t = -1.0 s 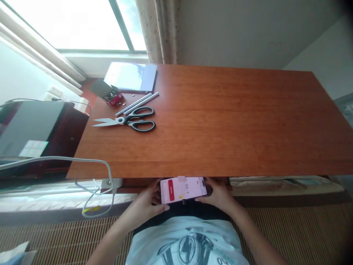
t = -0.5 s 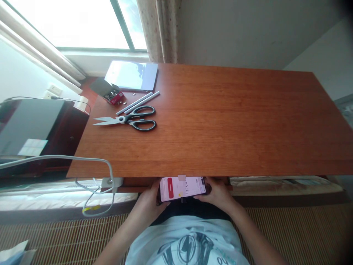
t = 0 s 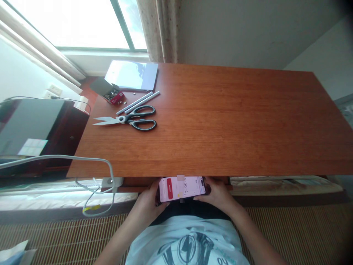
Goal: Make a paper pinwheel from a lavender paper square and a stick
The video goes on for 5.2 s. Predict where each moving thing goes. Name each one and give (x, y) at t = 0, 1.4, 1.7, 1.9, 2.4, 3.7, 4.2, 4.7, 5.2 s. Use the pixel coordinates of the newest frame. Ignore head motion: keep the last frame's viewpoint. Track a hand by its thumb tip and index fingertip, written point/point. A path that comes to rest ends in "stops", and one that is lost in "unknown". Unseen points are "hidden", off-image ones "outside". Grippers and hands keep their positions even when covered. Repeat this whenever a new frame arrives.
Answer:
smartphone with lit screen: (182, 188) (179, 181) (176, 178) (175, 178) (172, 177) (174, 178) (181, 180) (179, 181) hidden
left hand: (165, 202)/(164, 177) (162, 190)/(162, 174) (161, 181)/(159, 170) (161, 181)/(158, 169) (160, 180)/(158, 169) (170, 178)/(165, 165) (175, 179)/(171, 165) (176, 180)/(175, 170) (178, 198)/(189, 191)
right hand: (197, 199)/(196, 176) (197, 178)/(195, 171) unknown

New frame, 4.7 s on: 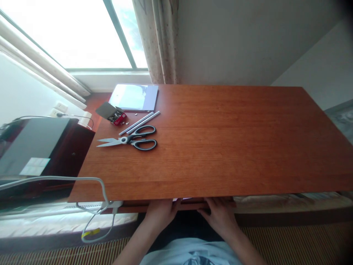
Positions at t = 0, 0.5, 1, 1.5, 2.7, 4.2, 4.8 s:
lavender paper square: hidden hidden hidden hidden (141, 101) (190, 158) (190, 159)
left hand: (178, 198)/(177, 187) (181, 220)/(192, 213) (190, 181)/(189, 184) (186, 170)/(187, 177) (188, 150)/(190, 151) (169, 170)/(179, 158) (168, 171)/(178, 158)
right hand: (204, 208)/(201, 197) (203, 189)/(199, 179) (202, 203)/(202, 212) (191, 169)/(194, 179) (151, 103)/(155, 103) (220, 163)/(218, 157) (213, 173)/(208, 165)

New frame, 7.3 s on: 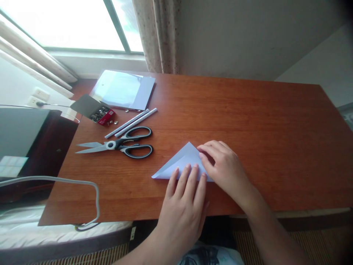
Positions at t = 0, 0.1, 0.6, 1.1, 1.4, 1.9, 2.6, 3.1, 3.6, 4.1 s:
lavender paper square: (188, 165) (187, 165) (188, 166) (192, 164) (194, 169) (196, 176) stops
left hand: (205, 201)/(206, 175) (205, 200)/(206, 174) (205, 199)/(205, 173) (195, 178)/(196, 159) (193, 160)/(190, 160) (193, 160)/(192, 165) stops
right hand: (202, 154)/(197, 151) (199, 150)/(193, 145) (193, 150)/(190, 145) (196, 153)/(193, 155) (196, 158)/(194, 160) stops

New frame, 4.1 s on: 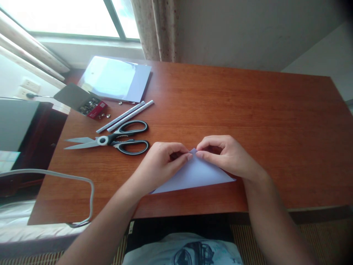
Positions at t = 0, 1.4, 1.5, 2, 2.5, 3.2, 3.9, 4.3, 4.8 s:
lavender paper square: (195, 174) (194, 172) (193, 170) (191, 162) stops
left hand: (192, 156)/(189, 163) (191, 156)/(189, 162) (189, 155)/(188, 161) (210, 186)/(207, 166) (206, 189)/(203, 164) (212, 195)/(202, 165) (221, 210)/(203, 165) stops
right hand: (196, 155)/(195, 157) (196, 153)/(195, 155) (196, 152)/(195, 155) (195, 145)/(194, 149) (195, 145)/(194, 149) (194, 144)/(195, 145) (212, 191)/(202, 176) (228, 195)/(217, 176) (218, 193)/(209, 175)

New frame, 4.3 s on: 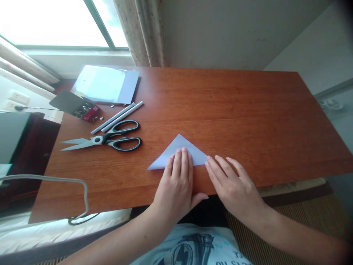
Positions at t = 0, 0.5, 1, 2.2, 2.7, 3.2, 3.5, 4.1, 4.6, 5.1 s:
left hand: (208, 194)/(190, 155) (208, 195)/(191, 156) (208, 194)/(190, 155) (170, 203)/(163, 167) (158, 205)/(146, 172) (206, 197)/(195, 165) (186, 200)/(174, 168) (163, 199)/(152, 172) stops
right hand: (215, 180)/(205, 164) (207, 179)/(197, 164) (219, 174)/(210, 159) (206, 176)/(194, 160) (206, 173)/(193, 160) (204, 171)/(193, 159) (204, 172)/(194, 159) (167, 192)/(165, 168) (208, 182)/(210, 162) (202, 155)/(200, 143)

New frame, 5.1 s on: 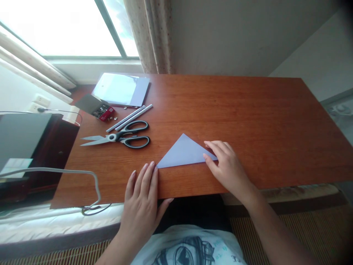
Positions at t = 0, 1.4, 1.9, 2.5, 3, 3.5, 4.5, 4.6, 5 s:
lavender paper square: (185, 153) (191, 157) (193, 148) (178, 161) (179, 158) (186, 154) (186, 156) stops
left hand: (168, 195)/(159, 168) (169, 194)/(159, 168) (169, 195)/(163, 170) (169, 179)/(165, 160) (178, 174)/(182, 159) (173, 175)/(186, 163) (180, 170)/(187, 157) (180, 170)/(188, 156) (180, 168)/(191, 155)
right hand: (206, 154)/(204, 144) (204, 153)/(204, 154) (206, 161)/(203, 160) (187, 183)/(183, 174) (191, 174)/(187, 154) (198, 159)/(190, 154) (200, 170)/(191, 161) (200, 170)/(192, 161) (196, 162)/(188, 151)

